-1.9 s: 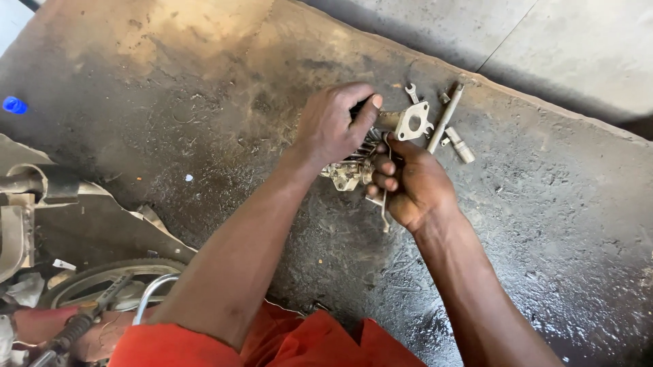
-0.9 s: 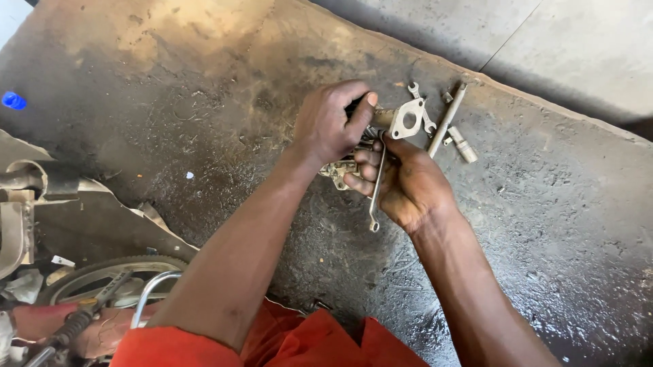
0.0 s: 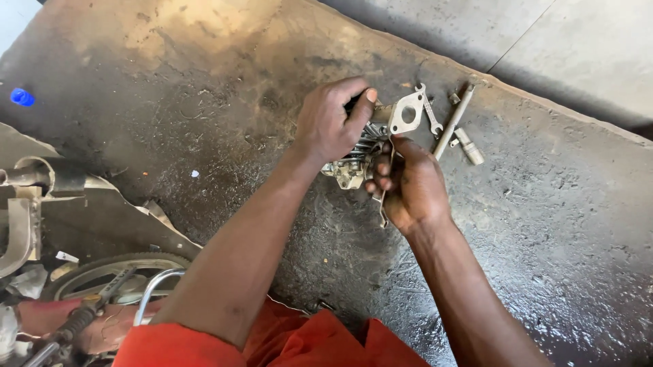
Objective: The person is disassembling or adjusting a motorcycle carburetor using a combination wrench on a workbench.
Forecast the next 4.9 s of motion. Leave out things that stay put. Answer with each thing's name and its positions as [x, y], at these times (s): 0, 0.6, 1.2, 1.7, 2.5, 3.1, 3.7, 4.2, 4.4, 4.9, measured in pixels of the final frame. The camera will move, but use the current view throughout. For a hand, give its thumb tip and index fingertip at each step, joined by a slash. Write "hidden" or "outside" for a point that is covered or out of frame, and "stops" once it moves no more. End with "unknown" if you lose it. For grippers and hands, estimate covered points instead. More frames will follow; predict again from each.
silver offset ring wrench: [388, 181] [392, 167] [407, 168] [409, 159] [410, 156] [385, 183] [402, 157] [413, 160] [407, 166] [383, 179]
right hand: [394, 137]/[385, 149] [384, 123]/[380, 146] [401, 146]/[399, 152] [406, 139]/[410, 163] [421, 134]/[400, 142] [392, 136]/[375, 141] [384, 128]/[378, 149] [380, 139]/[389, 165] [393, 136]/[386, 152] [393, 132]/[380, 138]

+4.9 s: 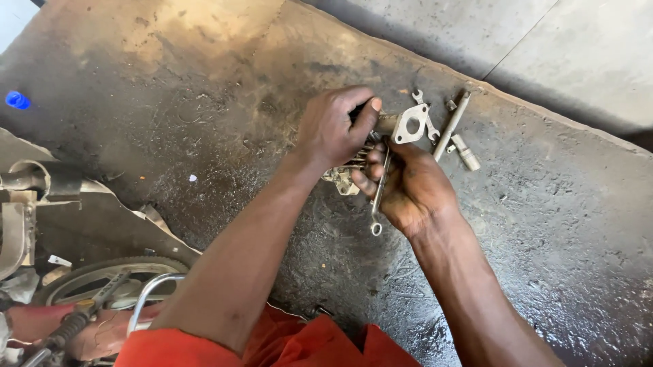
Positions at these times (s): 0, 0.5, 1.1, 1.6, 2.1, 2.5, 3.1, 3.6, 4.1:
silver offset ring wrench: [382, 185] [384, 192] [411, 149] [401, 175] [377, 188] [386, 192] [411, 167] [386, 184] [408, 151]
right hand: [391, 139]/[378, 144] [394, 142]/[382, 145] [381, 147]/[397, 174] [391, 139]/[383, 160] [391, 140]/[375, 149] [394, 143]/[382, 151] [389, 133]/[386, 154] [392, 140]/[380, 146] [380, 138]/[410, 164]

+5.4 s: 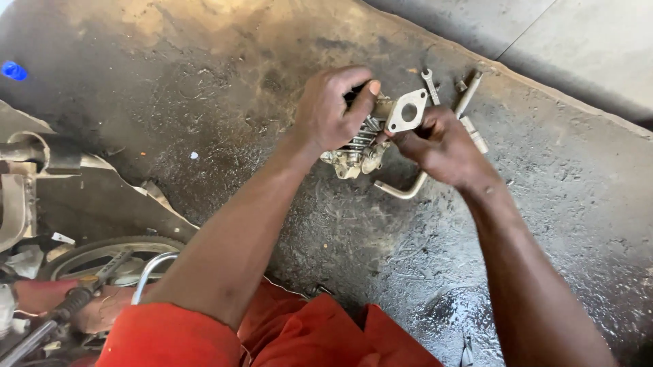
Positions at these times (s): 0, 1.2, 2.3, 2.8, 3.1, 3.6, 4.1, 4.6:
silver offset ring wrench: [421, 133] [396, 168] [378, 173] [401, 158] [421, 139] [384, 173] [381, 172] [422, 149]
left hand: [376, 85]/[380, 93] [379, 80]/[369, 100] [378, 83]/[368, 103] [378, 80]/[375, 96] [382, 83]/[382, 96] [389, 85]/[377, 100] [396, 95]/[378, 108] [386, 94]/[372, 105]
right hand: [400, 146]/[391, 148] [388, 124]/[380, 137] [399, 131]/[385, 135] [389, 123]/[383, 143] [389, 129]/[399, 158] [398, 134]/[386, 137] [401, 130]/[387, 135] [400, 133]/[401, 157]

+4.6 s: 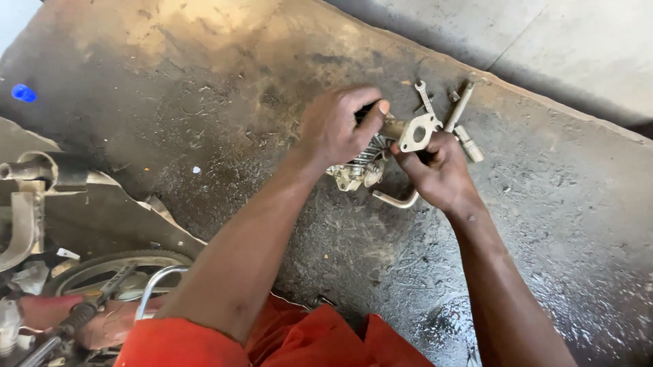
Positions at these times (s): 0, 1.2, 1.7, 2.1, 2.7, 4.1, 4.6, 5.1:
silver offset ring wrench: [422, 157] [423, 146] [384, 184] [384, 188] [424, 150] [423, 147] [390, 187] [393, 187]
left hand: [385, 106]/[372, 117] [377, 99]/[371, 116] [386, 99]/[375, 116] [397, 105]/[385, 122] [381, 101]/[375, 116] [377, 97]/[371, 114] [382, 98]/[377, 109] [380, 97]/[374, 113]
right hand: [400, 142]/[402, 165] [395, 141]/[417, 168] [395, 139]/[383, 147] [408, 155]/[396, 154] [391, 144]/[387, 150] [388, 140]/[404, 165] [397, 145]/[391, 148] [394, 141]/[386, 132]

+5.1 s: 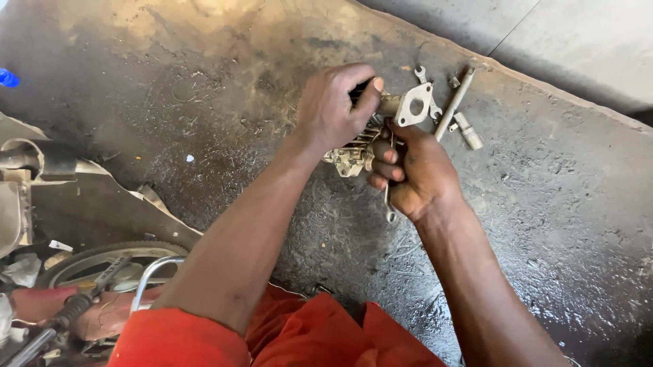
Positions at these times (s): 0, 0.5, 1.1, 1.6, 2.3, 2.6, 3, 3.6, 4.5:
silver offset ring wrench: [390, 173] [413, 158] [397, 159] [407, 133] [384, 168] [376, 164] [416, 119] [408, 161] [411, 138]
left hand: [378, 80]/[371, 97] [384, 83]/[384, 94] [377, 76]/[366, 94] [369, 73]/[378, 78] [371, 74]/[366, 93] [375, 74]/[380, 61] [372, 76]/[372, 64] [378, 73]/[375, 91] [384, 75]/[384, 73]
right hand: [392, 126]/[384, 116] [403, 127]/[397, 143] [397, 118]/[385, 133] [386, 120]/[406, 152] [387, 122]/[379, 126] [388, 121]/[381, 115] [392, 131]/[410, 107] [392, 122]/[386, 127] [389, 123]/[386, 148]

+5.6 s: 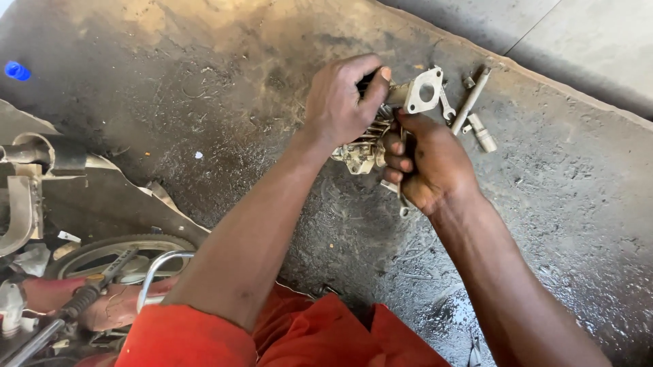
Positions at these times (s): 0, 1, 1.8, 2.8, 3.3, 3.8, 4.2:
silver offset ring wrench: [401, 166] [401, 168] [437, 123] [414, 151] [426, 121] [396, 165] [391, 161]
left hand: [385, 70]/[384, 84] [399, 75]/[396, 87] [391, 77]/[385, 95] [387, 70]/[385, 86] [384, 69]/[379, 92] [381, 65]/[373, 88] [383, 63]/[370, 89]
right hand: [397, 118]/[401, 119] [412, 125]/[405, 126] [415, 128]/[417, 145] [400, 118]/[400, 128] [400, 114]/[410, 133] [399, 111]/[386, 125] [405, 102]/[395, 117]

